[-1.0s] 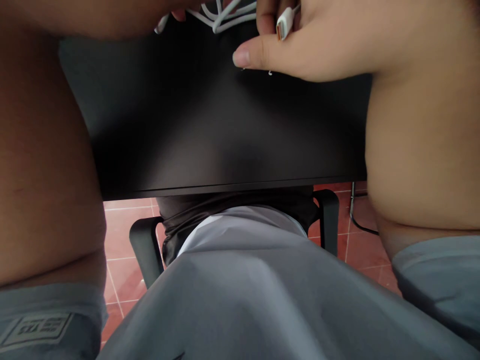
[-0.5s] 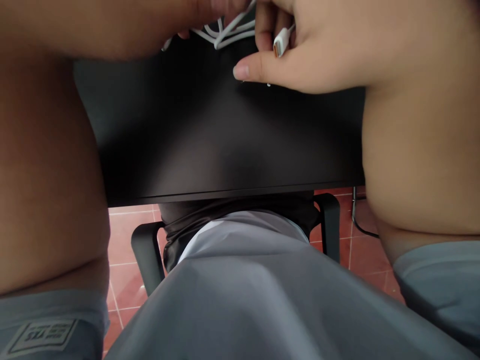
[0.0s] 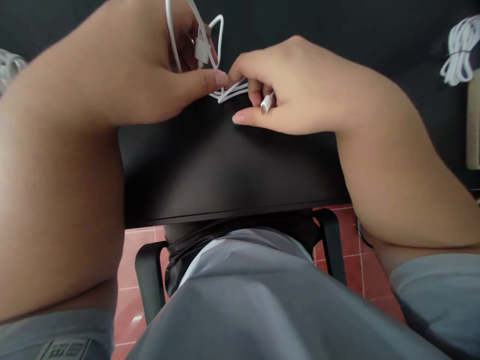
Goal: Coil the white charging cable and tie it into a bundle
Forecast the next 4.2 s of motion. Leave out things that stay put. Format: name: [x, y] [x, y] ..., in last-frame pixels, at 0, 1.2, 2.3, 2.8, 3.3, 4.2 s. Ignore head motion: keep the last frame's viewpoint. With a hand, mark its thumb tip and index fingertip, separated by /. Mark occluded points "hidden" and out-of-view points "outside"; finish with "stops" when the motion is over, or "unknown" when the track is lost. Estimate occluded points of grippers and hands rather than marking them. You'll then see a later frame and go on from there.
white charging cable: [223, 88] [219, 77] [224, 53] [224, 15] outside [229, 1]
left hand: [224, 79]/[203, 66] [226, 76]/[208, 75] outside/[204, 75] unknown
right hand: [241, 118]/[234, 102] [231, 88]/[240, 104] outside/[241, 72] outside/[249, 41] unknown

